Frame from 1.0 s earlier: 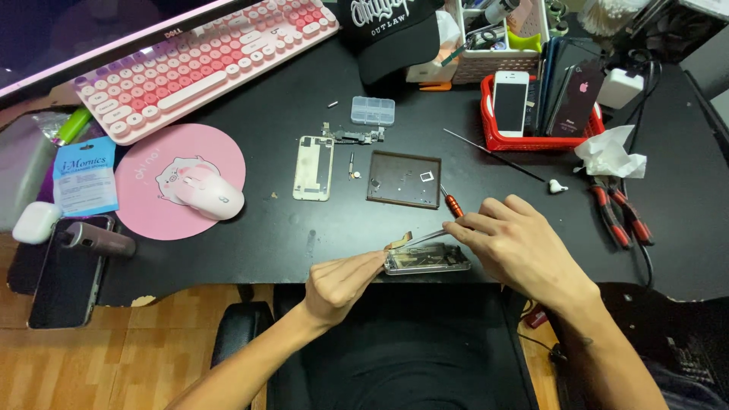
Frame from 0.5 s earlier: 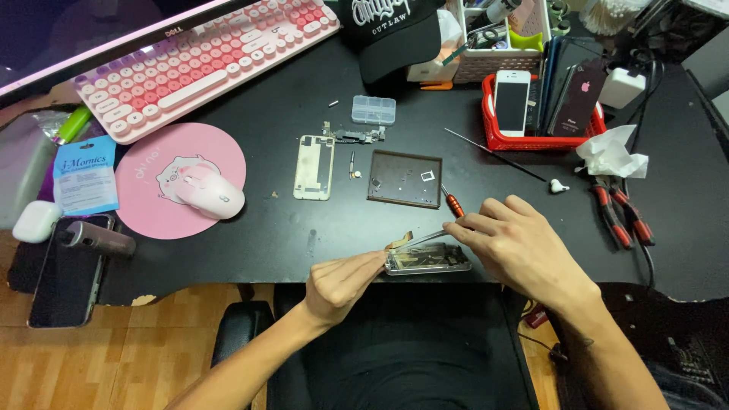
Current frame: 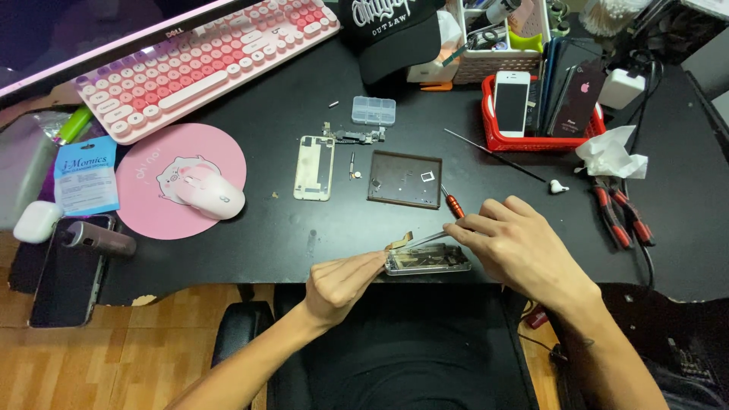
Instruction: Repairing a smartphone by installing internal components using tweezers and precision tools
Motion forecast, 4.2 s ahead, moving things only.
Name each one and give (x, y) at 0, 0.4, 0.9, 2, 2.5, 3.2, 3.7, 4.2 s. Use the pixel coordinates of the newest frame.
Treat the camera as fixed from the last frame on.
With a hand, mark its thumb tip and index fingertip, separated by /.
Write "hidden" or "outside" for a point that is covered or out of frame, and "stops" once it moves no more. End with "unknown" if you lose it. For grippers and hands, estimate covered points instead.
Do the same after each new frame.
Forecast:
metal tweezers: (428, 238) (428, 237) (428, 237) (446, 178) (435, 191) (435, 190) (437, 195) (438, 196)
right hand: (470, 235)/(460, 240) (468, 235)/(457, 239) (472, 233)/(460, 239) (476, 186)/(469, 184) (464, 192)/(459, 192) (462, 193)/(458, 193) (464, 196)/(457, 195) (462, 199)/(461, 194)

